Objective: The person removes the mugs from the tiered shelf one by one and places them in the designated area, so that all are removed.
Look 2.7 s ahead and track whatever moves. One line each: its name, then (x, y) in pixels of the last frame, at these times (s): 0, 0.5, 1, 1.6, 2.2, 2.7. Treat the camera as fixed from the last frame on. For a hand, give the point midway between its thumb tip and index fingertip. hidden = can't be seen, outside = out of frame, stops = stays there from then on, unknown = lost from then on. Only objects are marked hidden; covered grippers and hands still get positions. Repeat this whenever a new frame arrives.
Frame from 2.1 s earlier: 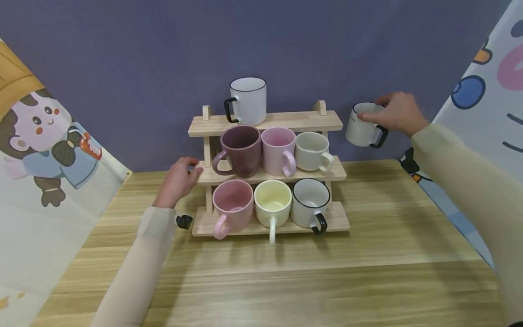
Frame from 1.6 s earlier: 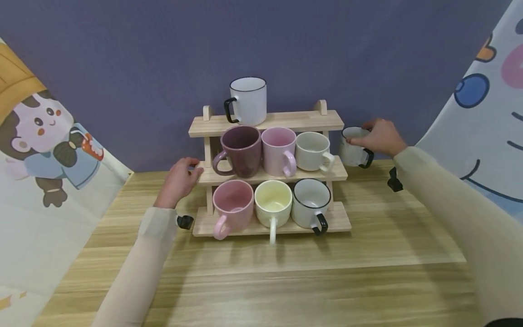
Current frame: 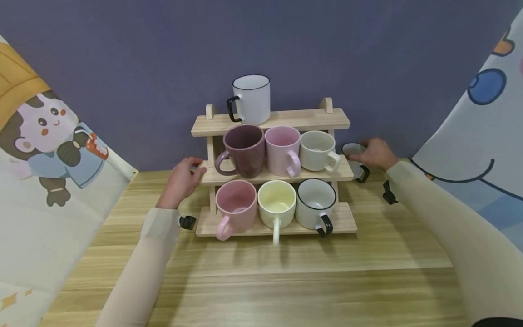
left hand: (203, 164) (203, 164) (204, 164) (201, 161) (209, 100) (246, 78)
right hand: (358, 150) (355, 142) (344, 158) (343, 165) stops

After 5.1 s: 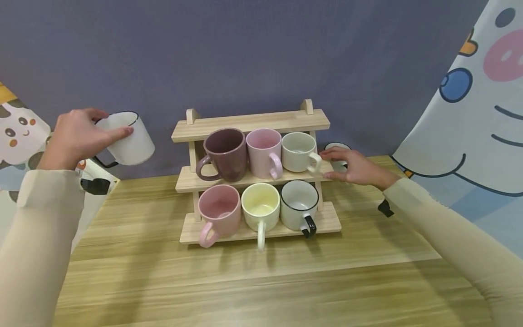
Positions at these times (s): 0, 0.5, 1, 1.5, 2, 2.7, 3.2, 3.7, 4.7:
white mug with black rim and handle: (127, 139) (142, 171) (160, 176) (166, 177) stops
dark purple mug: (226, 153) (226, 153) (226, 153) (226, 153) (226, 153) (226, 153) (226, 153) (228, 154) (206, 150)
left hand: (116, 122) (138, 161) (159, 171) (166, 173) (169, 172) (184, 138) (218, 141) (232, 139) (207, 136)

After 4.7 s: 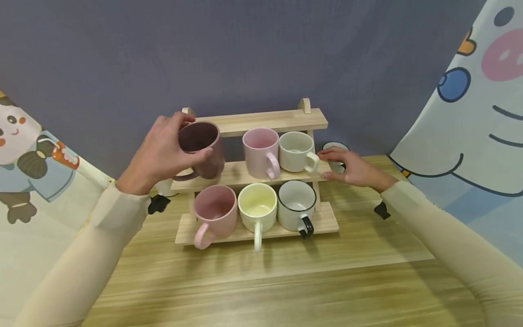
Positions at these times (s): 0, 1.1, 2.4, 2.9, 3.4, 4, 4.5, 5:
dark purple mug: (202, 150) (138, 186) (159, 206) (159, 207) (156, 203) (155, 200) stops
left hand: (202, 136) (132, 178) (155, 201) (157, 202) (153, 200) (151, 197) stops

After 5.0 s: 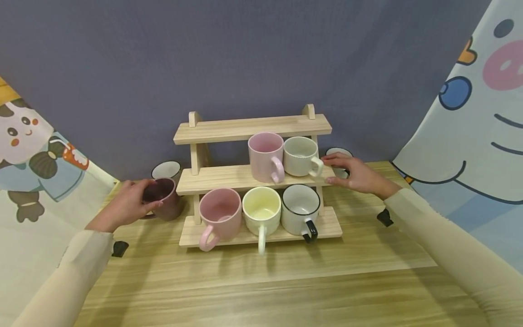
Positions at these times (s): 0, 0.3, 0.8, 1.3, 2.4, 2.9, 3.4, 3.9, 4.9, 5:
small off-white mug: (300, 155) (300, 155) (300, 155) (300, 155) (300, 155) (300, 155) (300, 156) (309, 161) (359, 170) (360, 172)
left hand: (158, 195) (159, 195) (172, 186) (183, 186) stops

